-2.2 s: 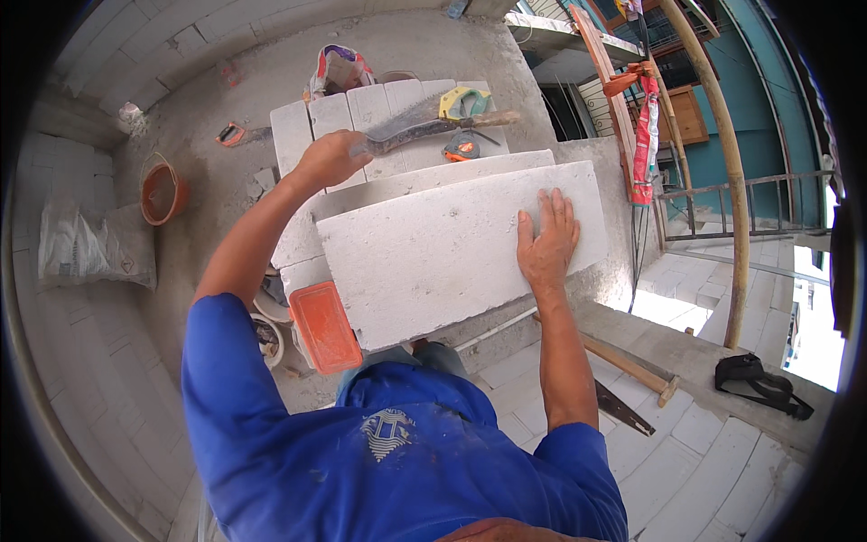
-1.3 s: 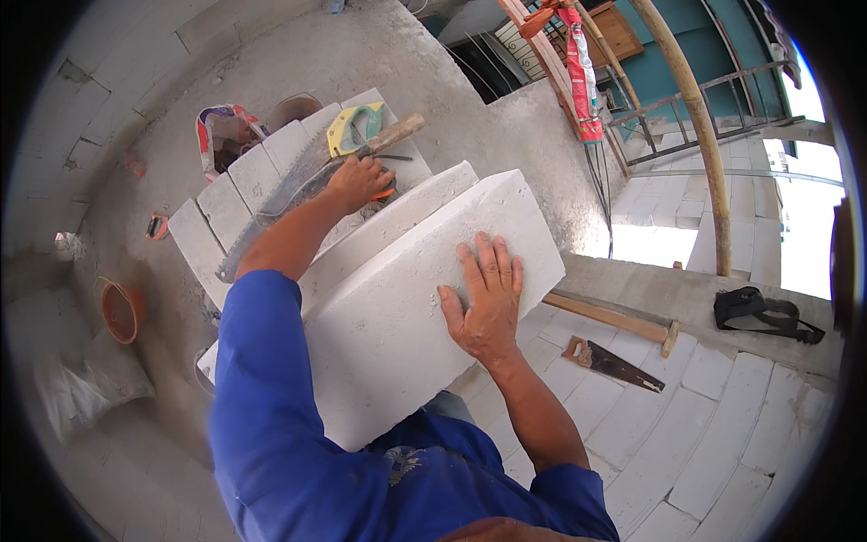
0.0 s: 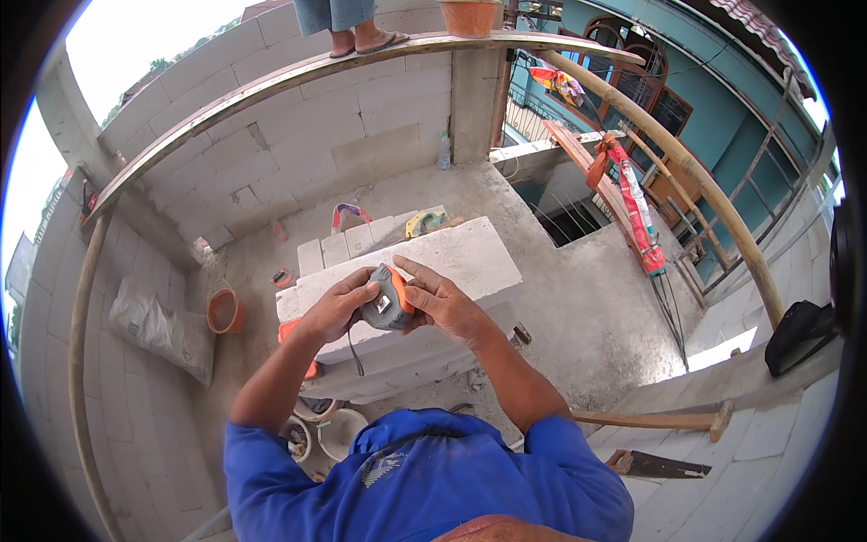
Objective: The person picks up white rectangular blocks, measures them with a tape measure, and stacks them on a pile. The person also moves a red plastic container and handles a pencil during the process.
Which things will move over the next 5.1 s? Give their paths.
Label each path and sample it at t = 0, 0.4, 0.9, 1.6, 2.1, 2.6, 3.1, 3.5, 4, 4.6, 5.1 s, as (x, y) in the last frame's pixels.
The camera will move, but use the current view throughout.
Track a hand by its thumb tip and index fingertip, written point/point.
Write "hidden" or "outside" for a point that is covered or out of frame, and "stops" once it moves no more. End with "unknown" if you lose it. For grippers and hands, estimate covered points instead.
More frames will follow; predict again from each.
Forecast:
orange and grey tape measure: (387, 299) (397, 344) (323, 380) (388, 394) (377, 402) (309, 386) (254, 344) (280, 315) (289, 310) stops
white rectangular block: (420, 271) (420, 271) (420, 271) (420, 271) (420, 271) (420, 271) (420, 271) (420, 271) (420, 271) (420, 271) (416, 291)
pencil: hidden hidden (400, 384) (425, 380) (443, 390) (423, 370) (454, 283) (473, 257) (475, 261) hidden hidden
left hand: (375, 283)/(387, 273) (412, 331)/(400, 323) (351, 362)/(361, 360) (380, 389)/(382, 401) (386, 390)/(388, 404) (339, 374)/(345, 383) (278, 331)/(285, 335) (298, 297)/(305, 303) (308, 294)/(313, 298) (296, 292)/(300, 298) (290, 292)/(294, 297)
right hand: (409, 286)/(397, 265) (402, 351)/(399, 312) (371, 356)/(383, 353) (444, 374)/(444, 359) (452, 382)/(449, 364) (397, 364)/(393, 347) (404, 284)/(401, 270) (427, 258)/(424, 246) (429, 259)/(428, 248) (412, 259)/(417, 239) (519, 277)/(541, 275)

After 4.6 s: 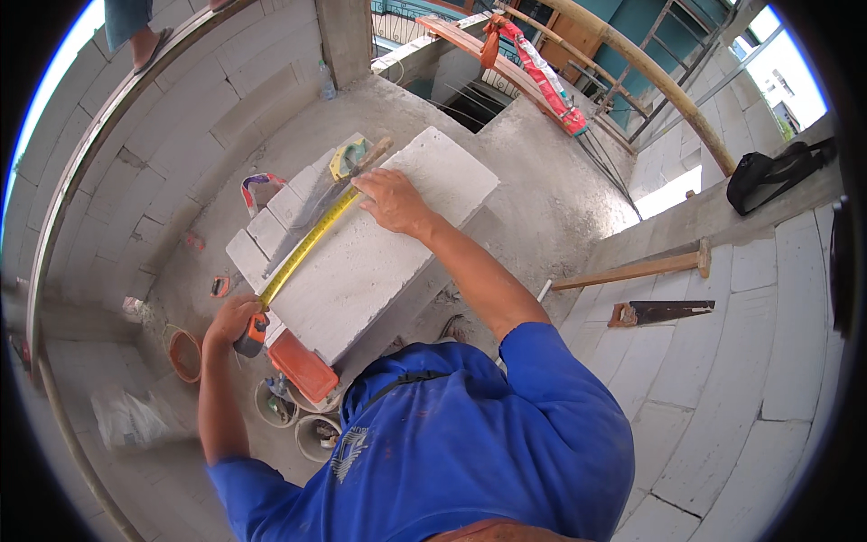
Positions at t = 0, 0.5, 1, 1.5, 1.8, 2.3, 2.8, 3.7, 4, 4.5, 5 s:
orange and grey tape measure: (252, 333) (253, 336) (243, 341) (243, 352) (256, 349) (256, 349) (237, 338) (288, 274) (274, 264) stops
white rectangular block: (379, 248) (381, 238) (400, 223) (395, 223) (385, 233) (380, 245) (388, 249) (391, 261) (389, 258) (366, 251) (364, 252)
left hand: (256, 308)/(262, 311) (250, 312)/(257, 314) (230, 322)/(234, 326) (231, 329)/(232, 335) (241, 323)/(244, 328) (235, 315)/(250, 321) (219, 308)/(235, 318) (297, 259)/(288, 261) (268, 263)/(254, 253) (356, 386)/(302, 340) (338, 374)/(289, 355)
right hand: (363, 205)/(358, 181) (484, 179)/(498, 169) (463, 198)/(478, 181) (465, 200)/(478, 183) (469, 197)/(478, 180) (485, 190)/(490, 180) (495, 187)/(500, 179) (501, 193)/(504, 187) (499, 189)/(503, 185) (461, 176)/(478, 152) (436, 185)/(444, 160)

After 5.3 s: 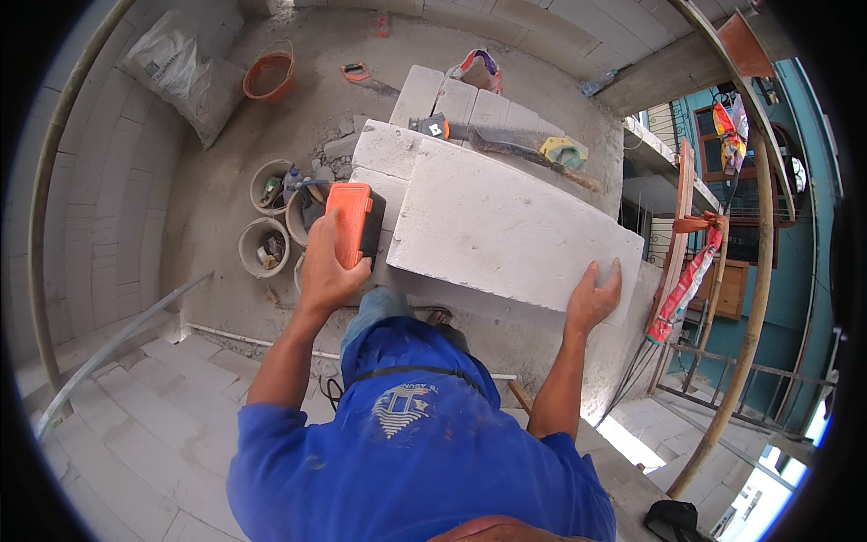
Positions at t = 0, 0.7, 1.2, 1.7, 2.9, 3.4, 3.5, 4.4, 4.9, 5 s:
white rectangular block: (508, 230) (489, 232) (497, 219) (548, 227) (513, 229) (497, 230) (499, 231) (456, 249) (477, 251) (480, 262)
red-lidded plastic container: (354, 224) (338, 342) (317, 264) (305, 216) hidden hidden hidden hidden hidden hidden
left hand: (362, 261)/(334, 208) (345, 349)/(324, 340) (327, 280)/(309, 262) (321, 222)/(300, 214) (386, 229)/(360, 203) (368, 231)/(353, 210) (372, 229)/(357, 209) (542, 270)/(501, 280) (545, 276)/(520, 279) (545, 282)/(521, 287)
right hand: (594, 266)/(616, 260) (590, 261)/(607, 249) (619, 274)/(629, 265) (633, 277)/(644, 268) (603, 302)/(619, 283) (604, 313)/(612, 286) (609, 313)/(616, 287) (647, 294)/(646, 287) (593, 206)/(594, 179) (579, 202)/(575, 173)

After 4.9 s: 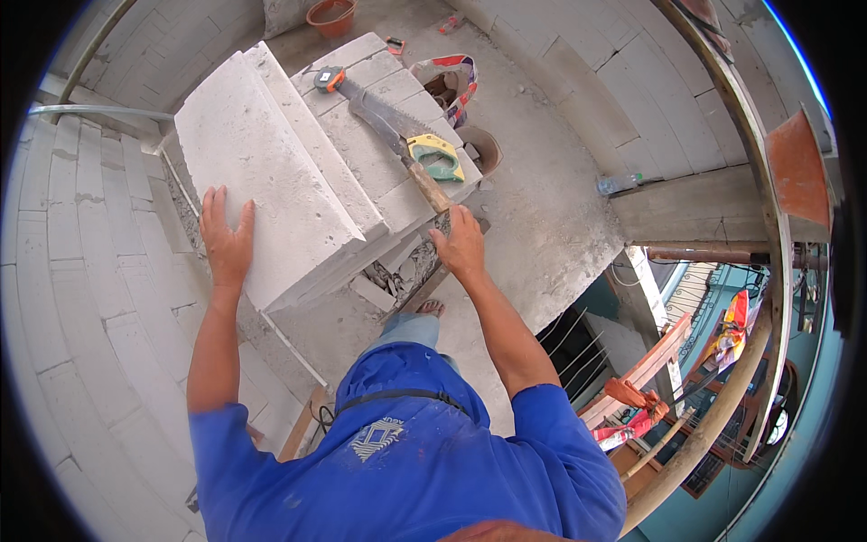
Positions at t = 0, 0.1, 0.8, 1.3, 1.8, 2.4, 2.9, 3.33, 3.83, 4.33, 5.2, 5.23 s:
white rectangular block: (260, 176) (257, 185) (253, 175) (255, 186) (254, 183) (321, 176) (338, 180) (445, 149) (410, 153) (410, 159) (385, 177) (384, 178)
curved machete with wooden handle: (402, 152) (401, 157) (404, 99) stops
left hand: (246, 206)/(222, 188) (244, 212)/(219, 194) (240, 220)/(214, 203) (240, 220)/(203, 206) (230, 212)/(200, 225) (311, 213)/(296, 219) (361, 265)/(348, 249) (464, 236)/(438, 210) (423, 223)/(436, 203) (408, 272)/(420, 253) (410, 277)/(426, 257) (410, 276)/(427, 257)
right hand: (434, 233)/(454, 204) (424, 221)/(439, 188) (429, 152)/(436, 132) (440, 154)/(444, 121) (328, 186)/(332, 168) (418, 183)/(404, 166) (444, 206)/(422, 176) (562, 180)/(532, 135) (484, 172)/(482, 139) (462, 240)/(467, 185) (445, 292)/(439, 236) (445, 292)/(439, 237)

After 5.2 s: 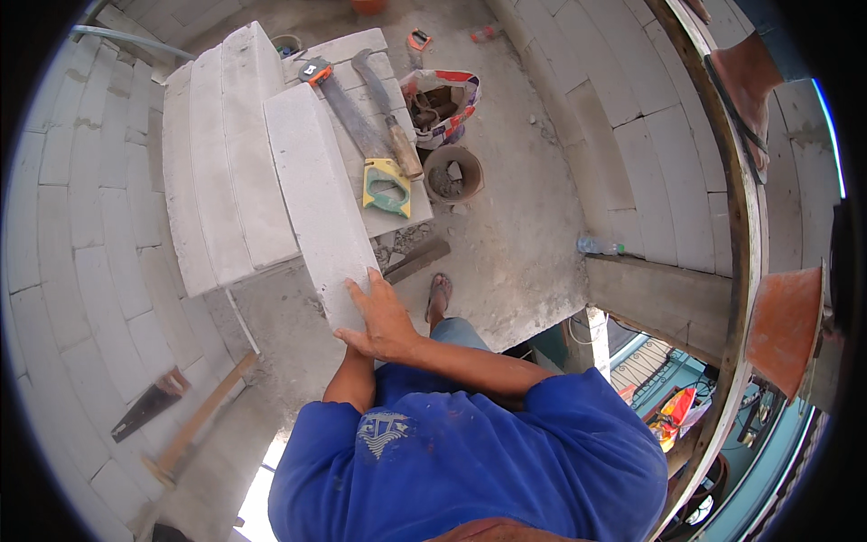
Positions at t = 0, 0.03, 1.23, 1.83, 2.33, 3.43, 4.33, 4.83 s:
white rectangular block: (182, 183) (182, 183) (182, 183) (182, 183) (182, 183) (182, 183) (211, 175) (187, 226)
left hand: (340, 290)/(362, 275) (340, 289)/(363, 275) (276, 332)/(288, 336) (274, 375)/(277, 373) (220, 371)/(232, 378) (150, 256)/(157, 249) (215, 54)/(219, 63) (182, 99)/(187, 103)
right hand: (343, 331)/(356, 276) (344, 331)/(356, 277) (432, 305)/(449, 288) (424, 376)/(431, 370) (284, 324)/(289, 306) (207, 269)/(213, 247) (285, 288)/(286, 272) (270, 332)/(264, 319)

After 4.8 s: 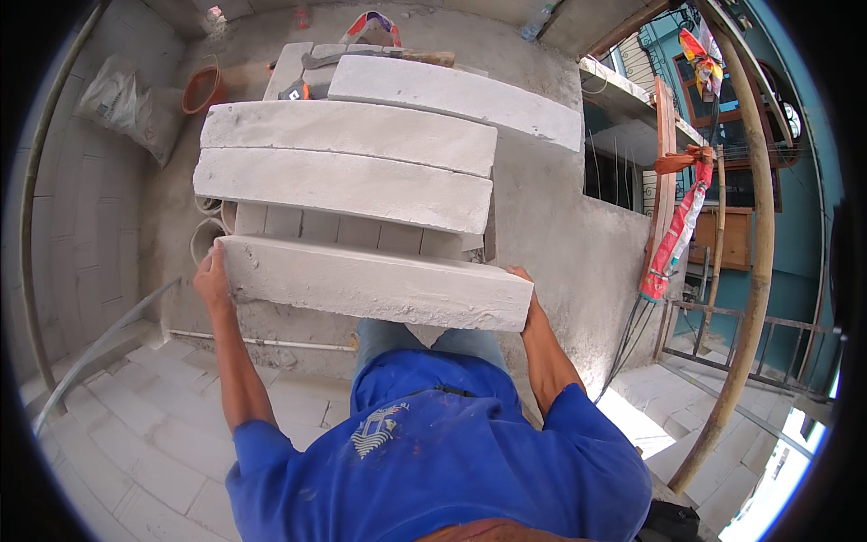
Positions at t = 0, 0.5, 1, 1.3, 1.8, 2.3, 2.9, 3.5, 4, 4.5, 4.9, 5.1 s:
white rectangular block: (373, 282) (605, 292) (781, 244) (752, 171) (738, 119) outside hidden hidden hidden hidden hidden hidden
left hand: (217, 241)/(221, 248) (204, 325)/(216, 277) (300, 136)/(312, 58) outside outside unknown
right hand: (512, 265)/(493, 270) (676, 250)/(655, 221) (812, 265)/(811, 208) (754, 198)/(728, 165) (715, 171)/(702, 165) (713, 71)/(687, 48) outside unknown

